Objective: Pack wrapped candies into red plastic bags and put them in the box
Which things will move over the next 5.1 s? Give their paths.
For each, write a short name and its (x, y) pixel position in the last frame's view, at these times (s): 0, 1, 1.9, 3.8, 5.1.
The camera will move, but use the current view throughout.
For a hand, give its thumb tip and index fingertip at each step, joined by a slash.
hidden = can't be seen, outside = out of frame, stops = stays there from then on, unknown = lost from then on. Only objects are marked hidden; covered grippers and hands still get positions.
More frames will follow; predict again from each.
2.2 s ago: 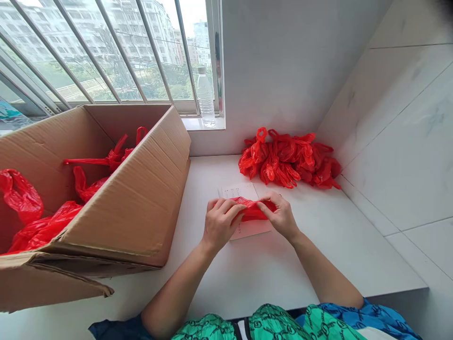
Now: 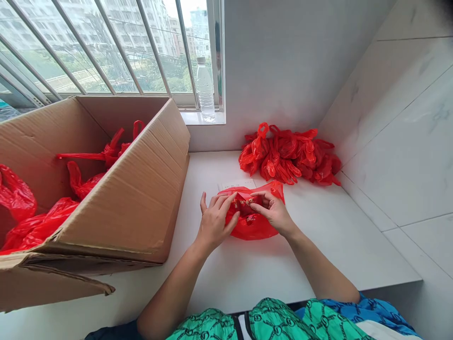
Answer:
red candy packet with gold print: (245, 204) (247, 205) (254, 215) hidden hidden
left hand: (234, 213)/(239, 197) (238, 211)/(234, 218) (242, 225)/(246, 211) (243, 217)/(244, 206) (222, 182)/(221, 182)
right hand: (251, 204)/(250, 197) (249, 214)/(246, 200) (269, 217)/(263, 199) (261, 205)/(261, 182) (277, 155)/(265, 146)

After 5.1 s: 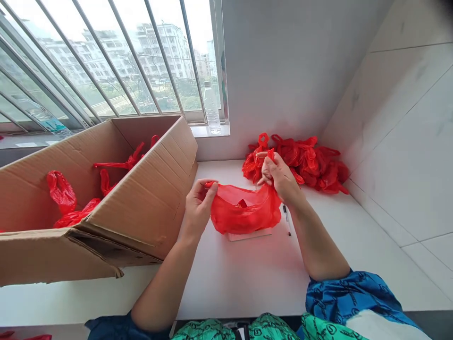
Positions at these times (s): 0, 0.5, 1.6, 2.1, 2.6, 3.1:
red plastic bag of candies: (245, 211) (246, 208) (240, 220) (242, 222) (246, 228) (246, 227)
left hand: (216, 186)/(217, 186) (240, 183)/(226, 160) (236, 188)/(239, 186) (212, 201)/(209, 196) (244, 223)/(245, 203) (245, 223)/(242, 205)
right hand: (264, 162)/(256, 154) (239, 172)/(228, 170) (243, 196)/(238, 198) (285, 234)/(280, 221) (242, 227)/(245, 197) (242, 229)/(243, 206)

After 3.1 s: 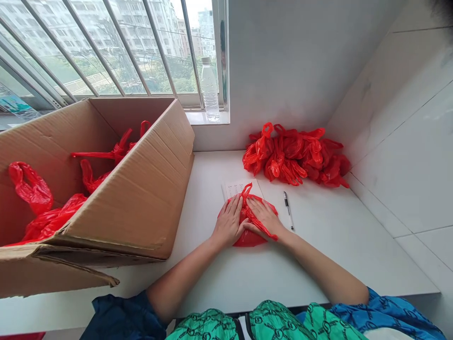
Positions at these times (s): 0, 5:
red plastic bag of candies: (248, 222) (74, 204)
red plastic bag with looped handles: (264, 147) (241, 201)
left hand: (247, 219)/(244, 199) (273, 292)/(288, 299)
right hand: (244, 224)/(244, 201) (257, 201)/(259, 196)

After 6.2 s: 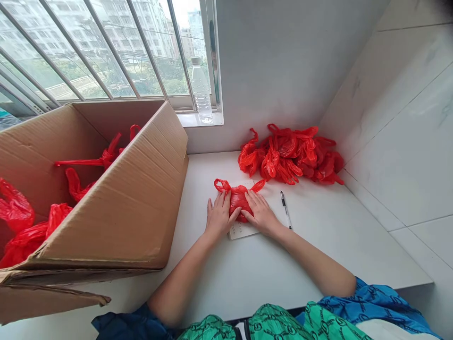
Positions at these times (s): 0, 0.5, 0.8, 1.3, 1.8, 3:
red plastic bag with looped handles: (239, 202) (238, 202) (242, 198) (248, 222) (240, 207) (239, 200)
left hand: (238, 207)/(230, 191) (238, 208)/(232, 193) (241, 216)/(230, 195) (244, 225)/(241, 204) (230, 207)/(231, 198) (245, 215)/(242, 196)
right hand: (242, 211)/(244, 193) (242, 212)/(244, 192) (254, 205)/(259, 183) (257, 208)/(258, 193) (262, 200)/(257, 192) (259, 207)/(256, 197)

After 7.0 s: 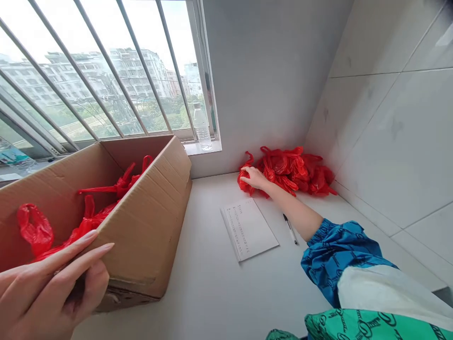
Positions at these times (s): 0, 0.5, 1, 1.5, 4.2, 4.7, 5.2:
red plastic bag with twisted handles: (247, 179) (243, 179) (239, 234) (241, 232) (253, 234) (250, 238) (252, 232)
red candy packet with heart design: hidden hidden hidden hidden (249, 233) (239, 225) (246, 226)
right hand: (241, 178)/(240, 171) (247, 168)/(245, 167) (260, 208)/(262, 214) (252, 222)/(251, 223) (255, 226)/(256, 228) (253, 221)/(256, 229) (252, 223)/(249, 219)

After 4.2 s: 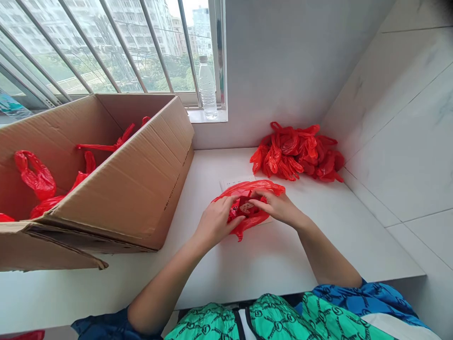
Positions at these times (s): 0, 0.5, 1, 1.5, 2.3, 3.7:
red plastic bag with twisted handles: (248, 208) (244, 211) (247, 206) (250, 209) (249, 209) (240, 214)
red candy packet with heart design: (244, 207) (235, 198) (242, 199) (257, 215) hidden hidden
left hand: (241, 217)/(240, 203) (241, 202)/(240, 196) (238, 203)/(241, 201) (236, 226)/(237, 208) (226, 218)/(230, 229) (228, 224)/(226, 219)
right hand: (251, 201)/(251, 203) (250, 196)/(251, 204) (248, 197)/(246, 193) (266, 206)/(263, 207) (269, 200)/(261, 198) (245, 210)/(239, 207)

